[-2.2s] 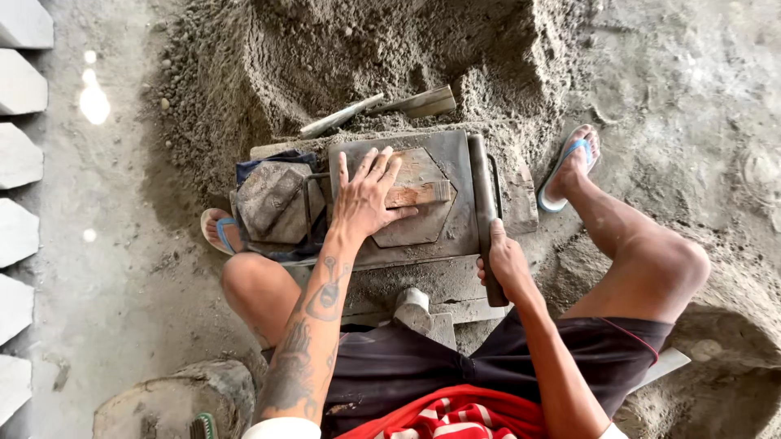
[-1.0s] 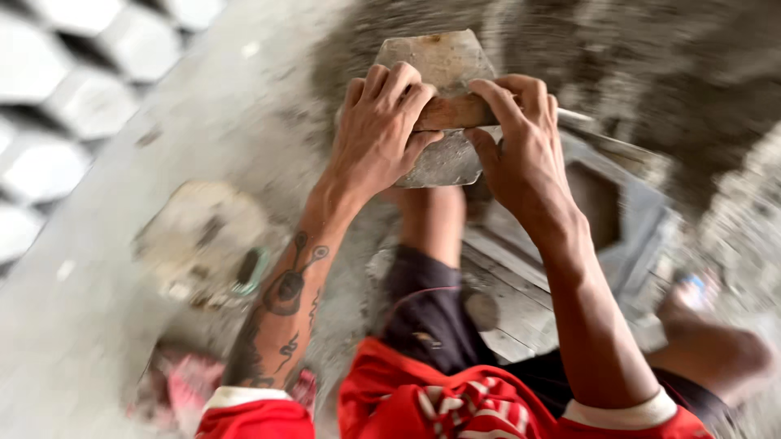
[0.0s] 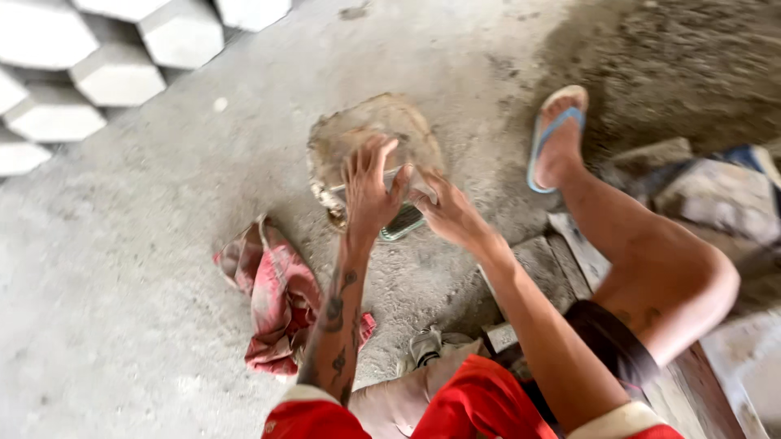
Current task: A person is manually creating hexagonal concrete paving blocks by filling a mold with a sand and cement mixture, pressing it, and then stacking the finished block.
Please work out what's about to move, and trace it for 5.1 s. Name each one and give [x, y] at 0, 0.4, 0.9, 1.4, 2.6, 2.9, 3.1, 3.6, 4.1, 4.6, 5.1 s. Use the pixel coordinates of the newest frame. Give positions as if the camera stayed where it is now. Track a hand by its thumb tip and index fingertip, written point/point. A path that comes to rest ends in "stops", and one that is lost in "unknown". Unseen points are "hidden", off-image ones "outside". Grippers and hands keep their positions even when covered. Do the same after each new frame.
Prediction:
left hand: [416, 171]/[401, 146] outside outside outside outside outside outside outside outside outside outside
right hand: [410, 192]/[413, 164] [684, 320]/[662, 300] outside outside outside outside outside outside/[775, 354] outside outside outside

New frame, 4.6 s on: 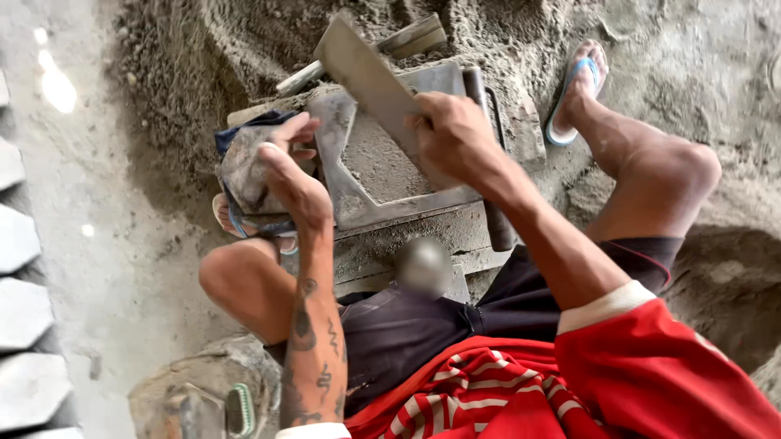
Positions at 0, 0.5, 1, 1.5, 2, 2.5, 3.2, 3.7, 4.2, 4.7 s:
flat rectangular scraper plate: [388, 100] outside [581, 331] [526, 313] [615, 324] [769, 225] [447, 111] [392, 77] [390, 90] [388, 84]
left hand: [265, 149]/[308, 112] outside [595, 298]/[557, 278] [597, 290]/[570, 275] [676, 268]/[641, 260] [762, 123]/[737, 101] [361, 133]/[349, 99] [329, 122]/[338, 99] [375, 198]/[364, 182] [365, 165]/[363, 156]
right hand: [420, 131]/[428, 138] outside [560, 335]/[557, 331] [513, 314]/[507, 308] [591, 328]/[588, 324] [728, 240]/[728, 240] [445, 147]/[446, 134] [420, 108]/[428, 113] [416, 124]/[419, 127] [413, 121]/[418, 125]

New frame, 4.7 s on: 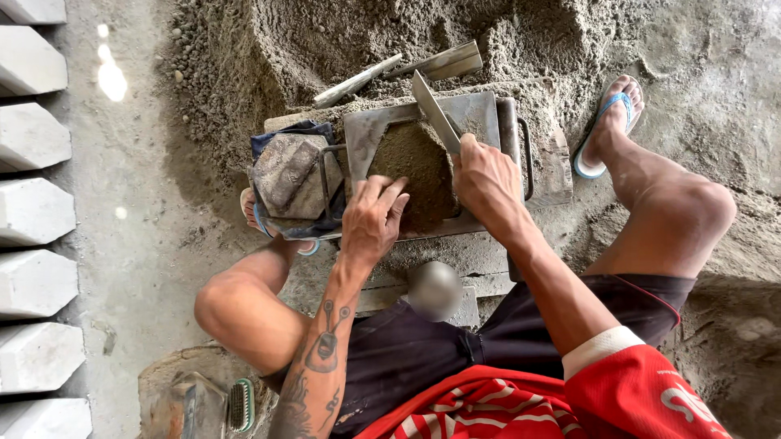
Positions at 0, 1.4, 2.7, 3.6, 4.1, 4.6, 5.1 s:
flat rectangular scraper plate: [444, 129] [407, 177] [439, 152] [401, 163] [525, 177] [459, 178] [540, 167]
left hand: [408, 198]/[406, 188] [323, 149]/[332, 125] [326, 140]/[347, 120] [342, 146]/[355, 114] [400, 160]/[388, 124] [400, 155]/[384, 121] [594, 135]/[550, 80]
right hand: [459, 161]/[463, 164] [414, 195]/[438, 199] [463, 158]/[450, 151] [417, 174]/[422, 190] [530, 178]/[530, 202] [470, 178]/[463, 194] [570, 184]/[546, 193]

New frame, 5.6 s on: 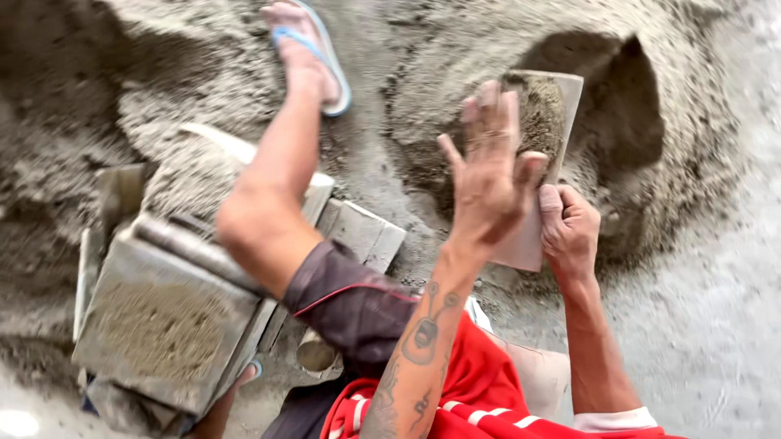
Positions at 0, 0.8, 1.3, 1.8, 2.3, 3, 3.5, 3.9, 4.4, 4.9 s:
left hand: [539, 158]/[506, 95] [524, 187]/[520, 154] [301, 187]/[272, 149] [100, 384]/[72, 400] [79, 423]/[31, 416] [97, 371]/[59, 349] [92, 382]/[56, 357] [75, 394]/[35, 371] [108, 407]/[55, 382] [122, 401]/[72, 376]
right hand: [553, 186]/[548, 212] [558, 162]/[506, 161] [256, 186]/[218, 180] [158, 289]/[149, 273] [128, 341]/[98, 293] [101, 320]/[65, 296] [66, 353]/[42, 350] [88, 313]/[52, 311] [74, 336]/[80, 302] [32, 385]/[64, 363]

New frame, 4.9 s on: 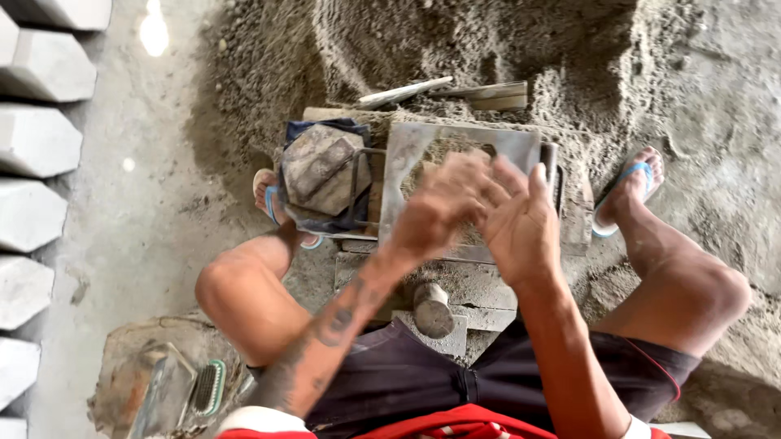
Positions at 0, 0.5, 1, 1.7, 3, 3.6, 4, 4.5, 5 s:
hexagonal press plate with dark handle: [325, 168] [315, 170] [304, 134] [470, 193] [457, 195] stops
metal tamping bar: [548, 213] [548, 213] [548, 213] [548, 213] [541, 235] [477, 244] [531, 173] [502, 212] [506, 241]
left hand: [470, 215]/[469, 163] [335, 190]/[307, 170] [315, 152]/[290, 125] [462, 206]/[466, 176] [414, 179]/[362, 149] [415, 182]/[343, 157] [411, 188]/[345, 155] [408, 195]/[340, 159] [407, 197]/[338, 160]
right hand: [533, 164]/[485, 155] [348, 172]/[334, 151] [331, 153]/[315, 120] [479, 217]/[488, 180] [553, 239]/[556, 248] [475, 240]/[469, 280] [520, 198]/[505, 236] [492, 253]/[477, 302] [502, 255]/[492, 308]

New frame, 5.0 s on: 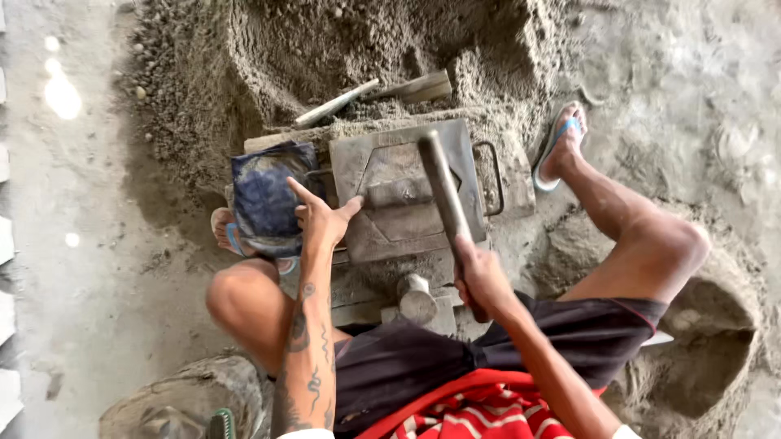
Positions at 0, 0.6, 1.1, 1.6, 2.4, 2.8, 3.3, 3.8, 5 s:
hexagonal press plate with dark handle: [403, 193] [403, 193] [403, 193] [403, 193] [403, 193] [403, 193] [403, 193] [403, 193] [429, 314]
metal tamping bar: [454, 224] [422, 208] [440, 224] [413, 238] [471, 293] [438, 226] [548, 209] [527, 181] [527, 186]
square steel mold with hexagonal cavity: [406, 191] [406, 191] [406, 191] [406, 191] [406, 191] [406, 191] [406, 191] [406, 191] [429, 310]
left hand: [359, 205]/[286, 186] [359, 204]/[292, 141] [361, 203]/[302, 137] [343, 194]/[307, 138] [357, 200]/[301, 148] [345, 198]/[306, 149] [355, 198]/[305, 153] [353, 202]/[301, 162] [325, 298]/[327, 301]
right hand: [453, 237]/[457, 286] [426, 231]/[424, 270] [439, 219]/[436, 267] [418, 237]/[420, 275] [480, 301]/[495, 340] [442, 244]/[441, 283] [548, 205]/[528, 242] [518, 201]/[523, 232] [493, 257]/[491, 261]

